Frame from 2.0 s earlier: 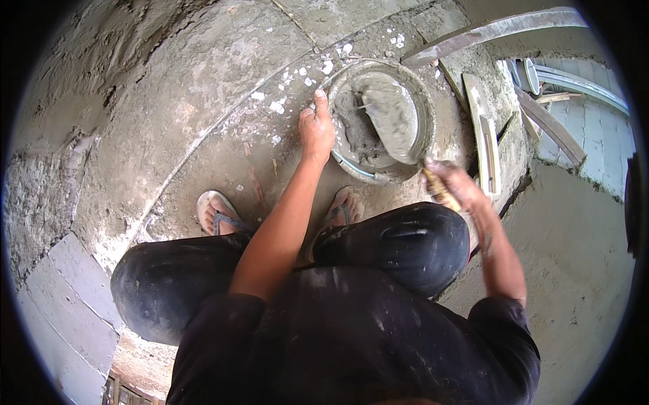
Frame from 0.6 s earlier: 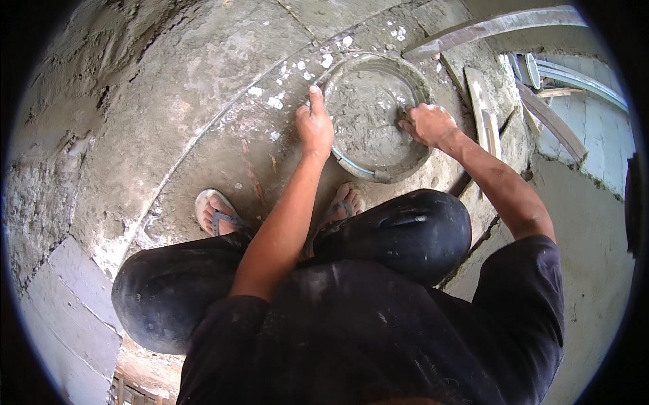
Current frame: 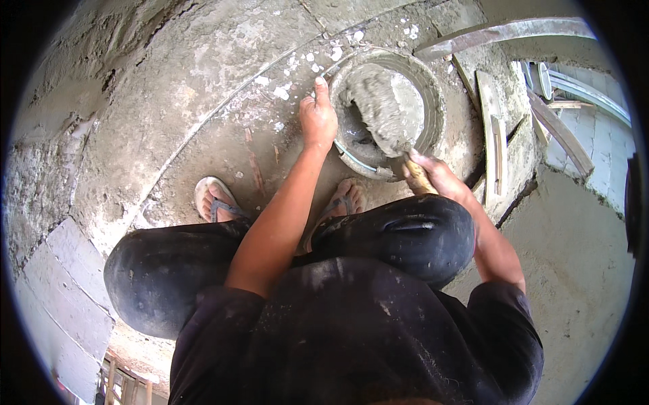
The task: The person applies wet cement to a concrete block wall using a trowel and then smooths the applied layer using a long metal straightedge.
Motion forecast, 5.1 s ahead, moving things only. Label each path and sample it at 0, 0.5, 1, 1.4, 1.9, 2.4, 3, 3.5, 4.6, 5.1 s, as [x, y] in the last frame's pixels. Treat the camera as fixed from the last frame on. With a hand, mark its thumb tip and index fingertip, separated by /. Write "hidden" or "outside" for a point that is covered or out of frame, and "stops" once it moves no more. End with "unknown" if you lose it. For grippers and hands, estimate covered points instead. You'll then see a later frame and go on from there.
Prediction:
pointed steel trowel with wooden handle: [400, 144] [397, 135] [412, 129] [387, 147] [408, 133] [412, 140] [403, 147] [426, 126] [437, 82] [428, 146]
right hand: [414, 150]/[410, 171] [402, 147]/[414, 142] [411, 138]/[426, 133] [410, 149]/[408, 166] [415, 138]/[427, 133] [431, 147]/[439, 158] [404, 153]/[418, 147] [449, 144]/[462, 146] [456, 116]/[468, 114] [421, 150]/[433, 149]

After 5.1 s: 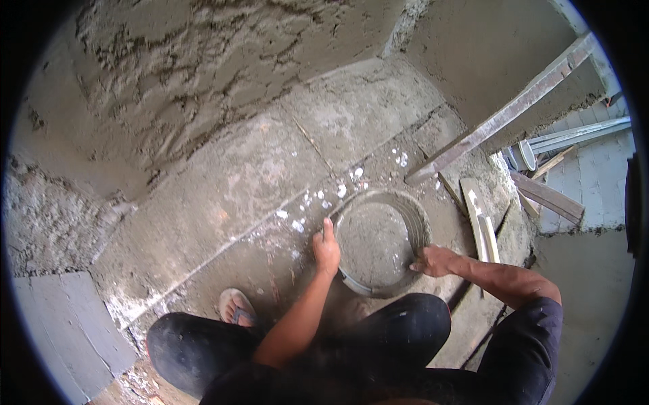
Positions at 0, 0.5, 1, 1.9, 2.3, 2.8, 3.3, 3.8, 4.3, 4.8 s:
pointed steel trowel with wooden handle: [417, 262] [383, 267] [399, 261] [410, 262] [399, 248] [398, 251] [391, 224] [408, 246] [391, 278] [423, 219]
left hand: [326, 219]/[332, 241] [317, 221]/[321, 236] [322, 216]/[325, 240] [326, 214]/[331, 233] [322, 217]/[323, 230] [324, 216]/[324, 230] [323, 211]/[324, 232] [322, 217]/[326, 238] [320, 214]/[326, 237] [320, 211]/[324, 232]
right hand: [410, 267]/[422, 264] [377, 273]/[386, 275] [415, 266]/[415, 281] [408, 267]/[413, 263] [402, 258]/[410, 253] [405, 259]/[408, 257] [411, 235]/[415, 234] [411, 253]/[423, 246] [392, 271]/[396, 285] [431, 241]/[436, 240]

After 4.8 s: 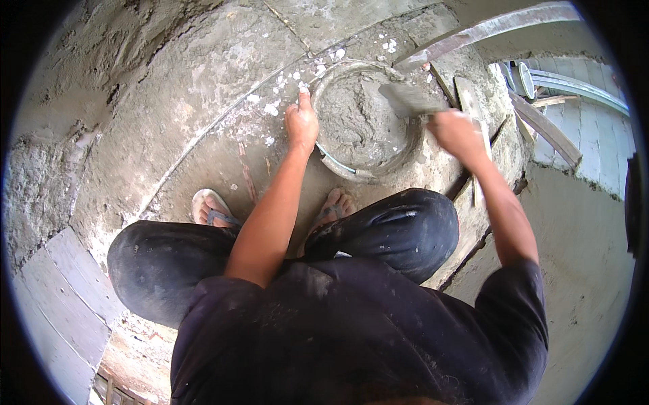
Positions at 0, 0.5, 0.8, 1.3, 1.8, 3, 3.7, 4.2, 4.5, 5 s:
pointed steel trowel with wooden handle: [421, 105] [409, 112] [403, 111] [384, 150] [414, 148] [399, 121] [395, 141] [390, 149] [482, 31] hidden
left hand: [302, 89]/[308, 114] [306, 98]/[306, 116] [296, 95]/[296, 113] [301, 93]/[305, 113] [299, 90]/[298, 109] [300, 91]/[303, 112] [302, 92]/[307, 115] [186, 113]/[190, 115] unknown
right hand: [429, 130]/[435, 131] [413, 127]/[417, 127] [427, 132]/[432, 128] [379, 161]/[388, 163] [423, 142]/[416, 162] [410, 142]/[419, 143] [409, 151]/[415, 152] [383, 176]/[389, 195] [491, 56]/[474, 76] unknown

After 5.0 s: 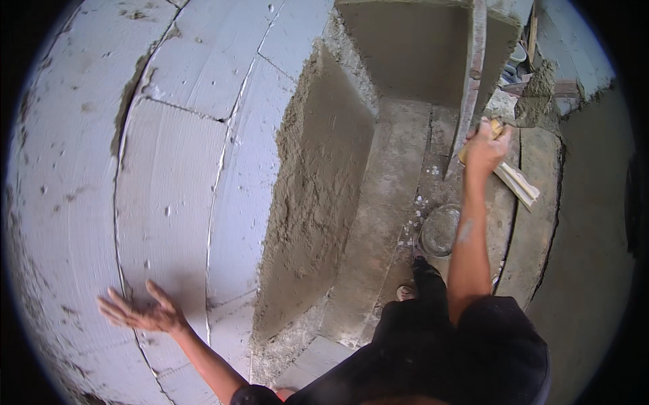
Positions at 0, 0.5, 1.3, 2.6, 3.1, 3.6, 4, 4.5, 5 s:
pointed steel trowel with wooden handle: [522, 113] [391, 129] [330, 139] [408, 98] [464, 238] [444, 240] [437, 152] [354, 123] [356, 79]
left hand: [144, 281]/[110, 288] [151, 280]/[113, 283] [149, 279]/[113, 283] [153, 264]/[117, 272] unknown
right hand: [479, 120]/[485, 122] [378, 152]/[385, 146] [343, 156]/[335, 159] [398, 116]/[400, 118] [462, 253]/[467, 253] [441, 258]/[443, 261] [441, 171]/[438, 169] [367, 143]/[374, 136] [346, 101]/[352, 102]

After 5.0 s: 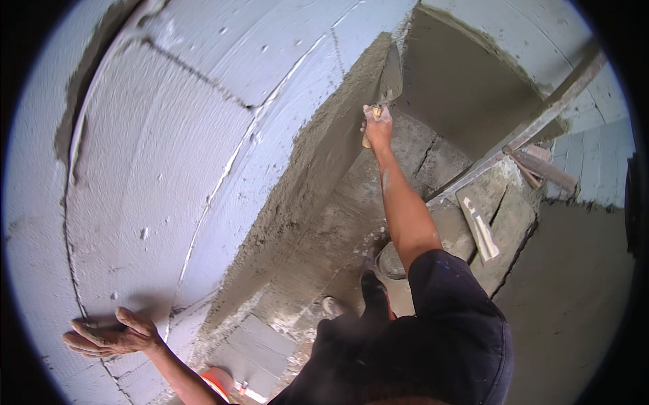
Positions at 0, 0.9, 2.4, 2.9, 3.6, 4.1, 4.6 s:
pointed steel trowel with wooden handle: [386, 93] [387, 175] [457, 342] [440, 366] [427, 343] [419, 287] [398, 273]
left hand: [118, 311]/[72, 319] [132, 294]/[85, 295] unknown
right hand: [365, 111]/[370, 113] [382, 202]/[391, 196] [447, 353]/[445, 355] [431, 372]/[427, 374] [420, 361]/[426, 355] [425, 301]/[428, 300] [398, 275]/[402, 274]

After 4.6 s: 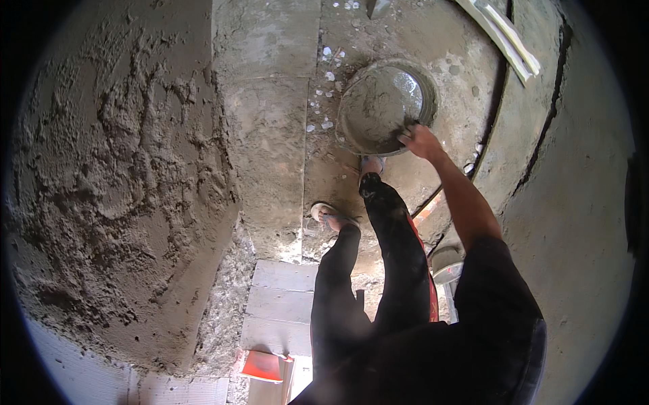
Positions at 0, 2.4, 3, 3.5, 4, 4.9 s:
pointed steel trowel with wooden handle: [400, 134] [397, 144] [504, 211] [342, 181] [382, 140] [433, 149]
right hand: [402, 139]/[408, 133] [406, 170]/[410, 167] [445, 211]/[447, 204] [335, 227]/[347, 213] [378, 147]/[384, 145] [366, 143]/[372, 146]

